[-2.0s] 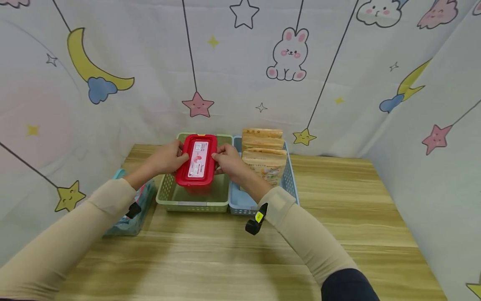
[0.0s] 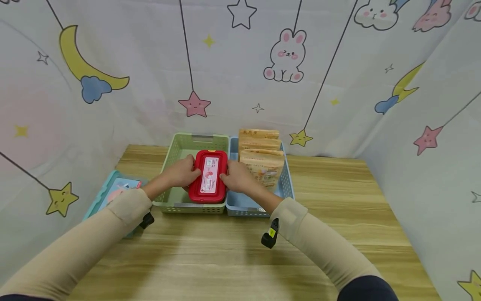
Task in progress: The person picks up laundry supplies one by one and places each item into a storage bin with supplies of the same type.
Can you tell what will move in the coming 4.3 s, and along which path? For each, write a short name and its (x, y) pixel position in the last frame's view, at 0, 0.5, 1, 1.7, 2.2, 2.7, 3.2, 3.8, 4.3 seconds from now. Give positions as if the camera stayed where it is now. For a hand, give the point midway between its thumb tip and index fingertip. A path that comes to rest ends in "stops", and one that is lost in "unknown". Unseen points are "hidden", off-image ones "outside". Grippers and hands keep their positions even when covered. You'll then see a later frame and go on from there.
left hand: (195, 170) (195, 170) (196, 170) (197, 170) (197, 170) (198, 170) (196, 168) (181, 158) (166, 148)
right hand: (218, 172) (218, 171) (218, 173) (218, 174) (218, 173) (219, 173) (217, 174) (209, 166) (204, 163)

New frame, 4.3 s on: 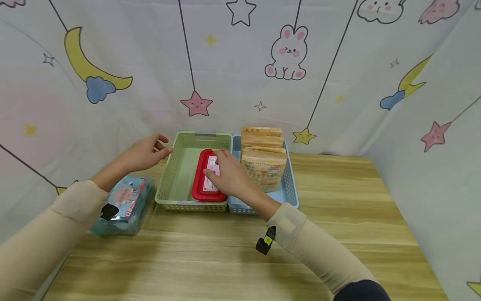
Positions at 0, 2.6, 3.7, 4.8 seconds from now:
left hand: (168, 147) (121, 181) (132, 180) (118, 175)
right hand: (205, 161) (144, 188) (120, 200) (120, 202)

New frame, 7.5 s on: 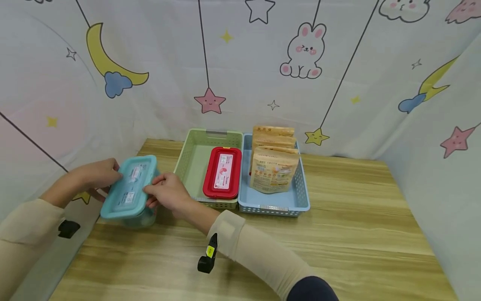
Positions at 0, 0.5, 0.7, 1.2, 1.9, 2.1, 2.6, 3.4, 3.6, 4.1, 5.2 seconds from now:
teal-lidded laundry pod box: (132, 191) (136, 180) (137, 178) (142, 171) (157, 159) (161, 157) (172, 156) (184, 158) (184, 159) (187, 162) (186, 169)
right hand: (145, 186) (150, 177) (152, 175) (158, 170) (171, 158) (175, 156) (185, 155) (196, 157) (197, 159) (199, 163) (195, 173)

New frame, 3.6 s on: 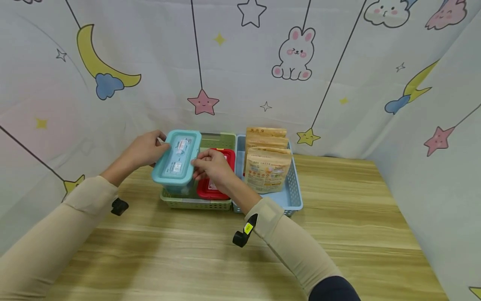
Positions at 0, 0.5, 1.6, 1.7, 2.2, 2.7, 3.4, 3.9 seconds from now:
teal-lidded laundry pod box: (177, 161) (180, 164) (180, 170) stops
left hand: (166, 143) (168, 147) (169, 156) stops
right hand: (190, 160) (193, 164) (189, 174) (188, 174) (190, 175) (191, 174) stops

